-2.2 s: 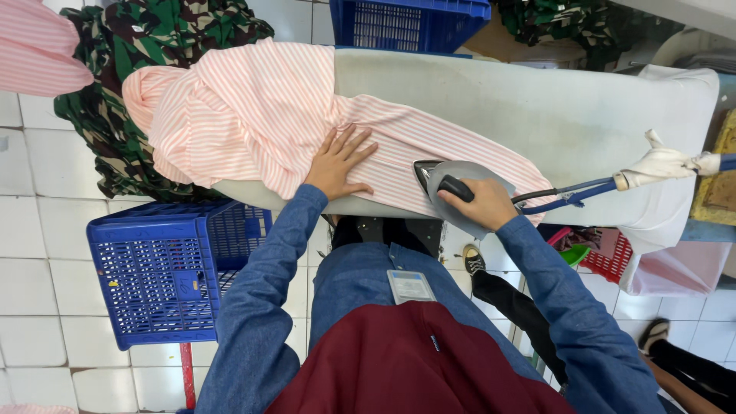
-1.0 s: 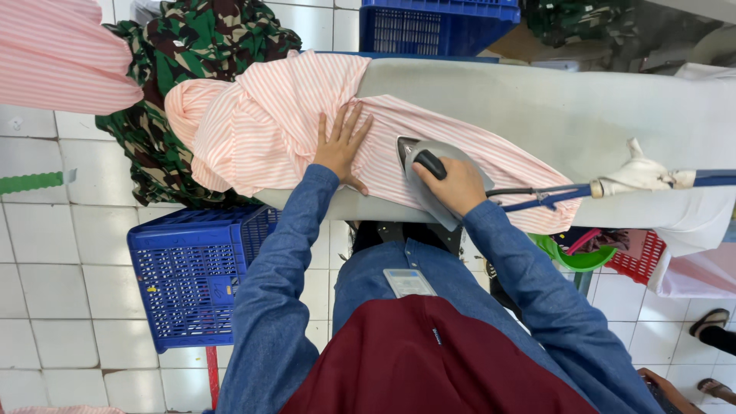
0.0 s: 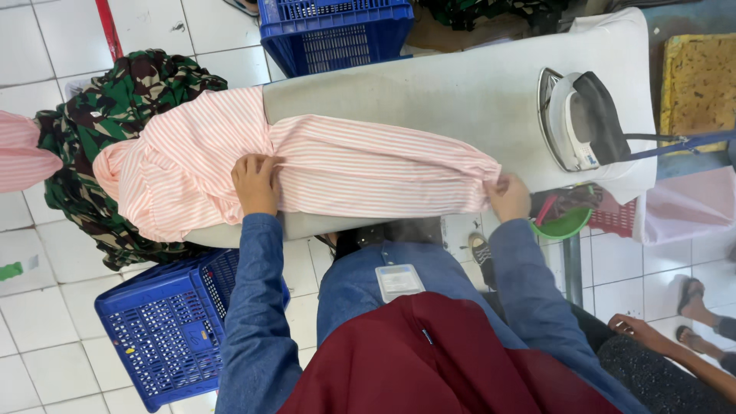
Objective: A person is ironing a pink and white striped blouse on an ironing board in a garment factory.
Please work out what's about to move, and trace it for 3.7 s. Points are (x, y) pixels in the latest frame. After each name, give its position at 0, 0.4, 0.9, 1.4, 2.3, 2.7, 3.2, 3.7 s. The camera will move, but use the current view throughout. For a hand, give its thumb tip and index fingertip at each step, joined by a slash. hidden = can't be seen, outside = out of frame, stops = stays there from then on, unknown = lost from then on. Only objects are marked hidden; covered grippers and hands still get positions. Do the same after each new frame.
pink and white striped blouse: (230, 161) (189, 178) (190, 204) (216, 182) (221, 172) (220, 177) (217, 197) (181, 183)
steam iron with black handle: (581, 121) (581, 121) (581, 121) (581, 121) (479, 201) (466, 165) (554, 122) (561, 109)
left hand: (286, 168)/(285, 161) (140, 222)/(126, 206) (418, 230)/(416, 220) (467, 160)/(463, 148) (378, 173)/(377, 160) (367, 169)/(369, 153) (271, 235)/(264, 223) (191, 245)/(153, 242)
right hand: (489, 184)/(504, 180) (467, 220)/(482, 200) (429, 237)/(438, 209) (463, 184)/(476, 172) (469, 197)/(481, 214) (460, 149)/(469, 167) (552, 86)/(559, 105) (249, 214)/(238, 180)

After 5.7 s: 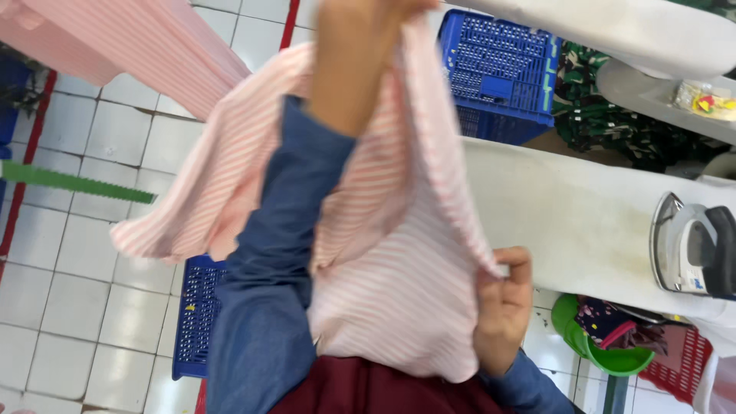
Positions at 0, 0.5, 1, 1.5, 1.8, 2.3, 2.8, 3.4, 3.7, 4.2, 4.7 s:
pink and white striped blouse: (374, 219) (425, 192) (423, 189) (425, 190) (424, 197) (428, 193) (428, 190) (423, 192) (439, 186) (435, 192) (437, 194)
steam iron with black handle: (692, 247) (692, 247) (692, 247) (692, 247) (692, 247) (631, 274) (571, 266) (543, 204) (545, 206) (645, 251) (680, 241)
left hand: (481, 31)/(485, 38) (557, 211)/(567, 200) (534, 187)/(542, 176) (527, 203)/(515, 192) (517, 191)/(510, 189) (507, 190)/(497, 188) (514, 184)/(507, 183) (490, 185)/(486, 179) (499, 181)/(501, 170) (537, 221)/(552, 204) (532, 201)/(547, 185)
right hand: (487, 277)/(489, 279) (541, 290)/(543, 291) (531, 273)/(541, 279) (543, 240)/(554, 246) (644, 245)/(669, 231) (622, 266)/(633, 288) (563, 262)/(570, 273) (528, 216)/(533, 209) (532, 215)/(537, 219) (643, 234)/(650, 258) (536, 264)/(535, 244)

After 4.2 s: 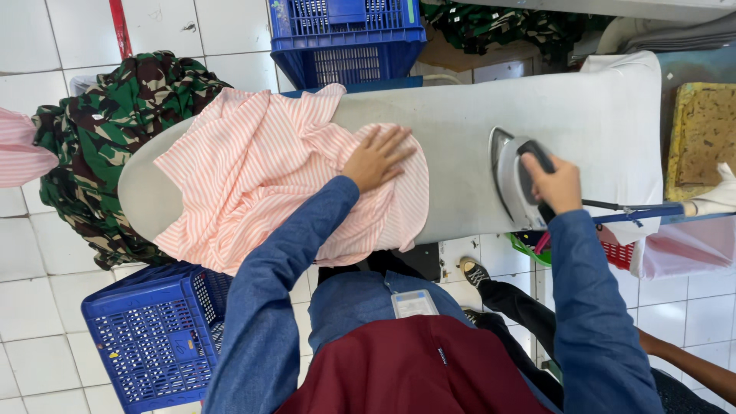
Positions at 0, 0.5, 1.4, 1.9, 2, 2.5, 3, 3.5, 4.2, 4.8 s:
pink and white striped blouse: (287, 178) (288, 182) (291, 179) (282, 176) (284, 177) (290, 173) (301, 175) (294, 173) (264, 183) (289, 177)
steam iron with black handle: (526, 178) (547, 166) (515, 198) (422, 177) (407, 154) (426, 238) (550, 178) (485, 225) (414, 203) (559, 172)
left hand: (409, 176)/(421, 152) (402, 153)/(412, 131) (373, 146)/(389, 122) (362, 145)/(384, 114) (358, 141)/(378, 107) (379, 161)/(398, 143) (409, 141)/(414, 110) (383, 159)/(395, 139) (357, 153)/(371, 129) (447, 195)/(450, 158)
right hand: (520, 161)/(531, 184) (414, 227)/(408, 206) (498, 195)/(510, 218) (406, 174)/(421, 191) (392, 151)/(408, 165) (409, 255)/(429, 261) (557, 150)/(561, 175) (475, 227)/(483, 240) (395, 208)/(416, 218) (561, 137)/(564, 162)

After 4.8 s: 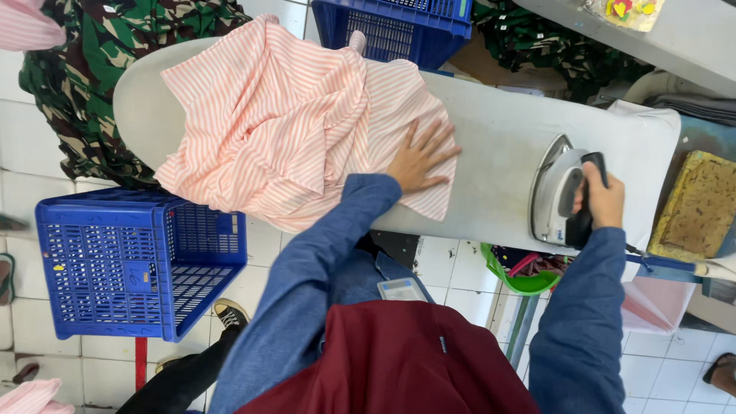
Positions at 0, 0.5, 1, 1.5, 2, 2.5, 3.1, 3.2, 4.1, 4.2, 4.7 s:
pink and white striped blouse: (305, 127) (308, 128) (312, 129) (320, 137) (309, 136) (308, 136) (316, 128) (316, 129) (309, 125) stops
steam iron with black handle: (568, 195) (580, 190) (580, 190) (572, 187) (464, 218) (426, 216) (441, 241) (441, 234) (428, 220) (424, 210) (416, 194)
left hand: (457, 188)/(470, 152) (371, 202)/(359, 179) (361, 233)/(365, 217) (397, 215)/(401, 182) (395, 228)/(383, 177) (384, 241)/(373, 172) (360, 203)/(381, 167) (361, 198)/(381, 166) (357, 190)/(367, 138) (369, 177)/(365, 138) (346, 137)/(366, 98)
right hand: (580, 162)/(575, 187) (433, 202)/(439, 173) (437, 236)/(441, 201) (586, 162)/(583, 181) (449, 238)/(464, 227) (406, 231)/(424, 223) (427, 259)/(440, 251) (425, 253)/(438, 247) (411, 219)/(423, 230) (407, 210)/(419, 222) (398, 190)/(412, 203)

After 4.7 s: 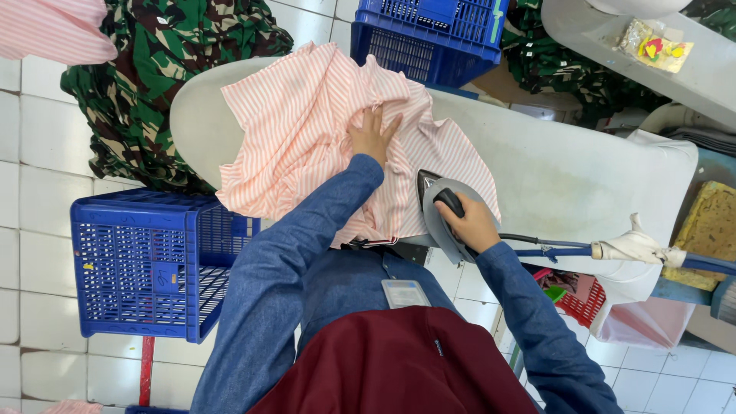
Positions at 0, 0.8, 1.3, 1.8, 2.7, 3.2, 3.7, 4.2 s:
pink and white striped blouse: (345, 140) (342, 143) (360, 154) (329, 159) (380, 190) (356, 168) (350, 163) (349, 169)
steam iron with black handle: (454, 213) (485, 217) (615, 225) (622, 228) stops
left hand: (383, 153)/(406, 118) (380, 142)/(390, 102) (349, 215)/(304, 204) (325, 243)/(305, 235) outside (448, 236)/(448, 220) (406, 223)/(418, 219) (446, 221)/(443, 211)
right hand: (438, 208)/(450, 221) (467, 226)/(475, 218) (620, 205)/(626, 211) (356, 153)/(338, 146) (495, 228)/(497, 242) (467, 218)/(492, 206) (482, 209)/(493, 201) (477, 212)/(488, 207)

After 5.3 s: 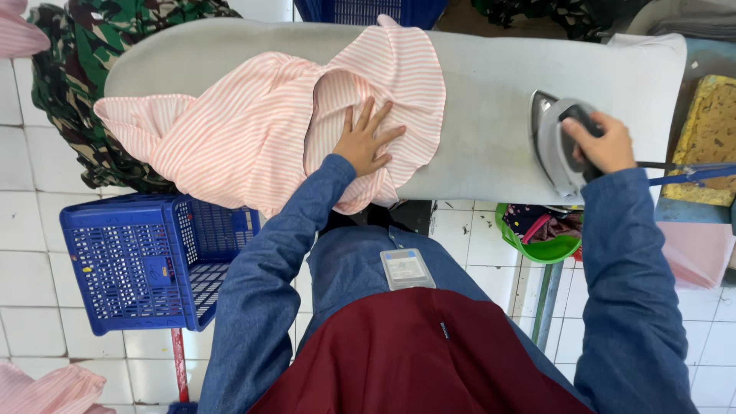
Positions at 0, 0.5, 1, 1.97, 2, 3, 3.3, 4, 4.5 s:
pink and white striped blouse: (299, 129) (294, 117) (285, 118) (292, 121) (291, 122) (284, 119) (290, 114) (298, 130) (286, 144)
steam iron with black handle: (569, 141) (454, 199) (420, 172) (540, 139) (539, 138) (402, 128) (428, 109) (588, 125) (588, 125)
left hand: (395, 161)/(410, 131) (379, 136)/(388, 117) (369, 113)/(381, 82) (389, 213)/(400, 196) (387, 220)/(396, 204) (365, 86)/(367, 61) (384, 129)/(374, 101) (408, 214)/(417, 193) (336, 205)/(343, 164)
right hand: (567, 129)/(575, 134) (446, 195)/(461, 201) (397, 172)/(417, 178) (540, 112)/(541, 122) (538, 112)/(541, 123) (383, 129)/(393, 130) (404, 109)/(409, 113) (455, 121)/(466, 102) (411, 196)/(431, 166)

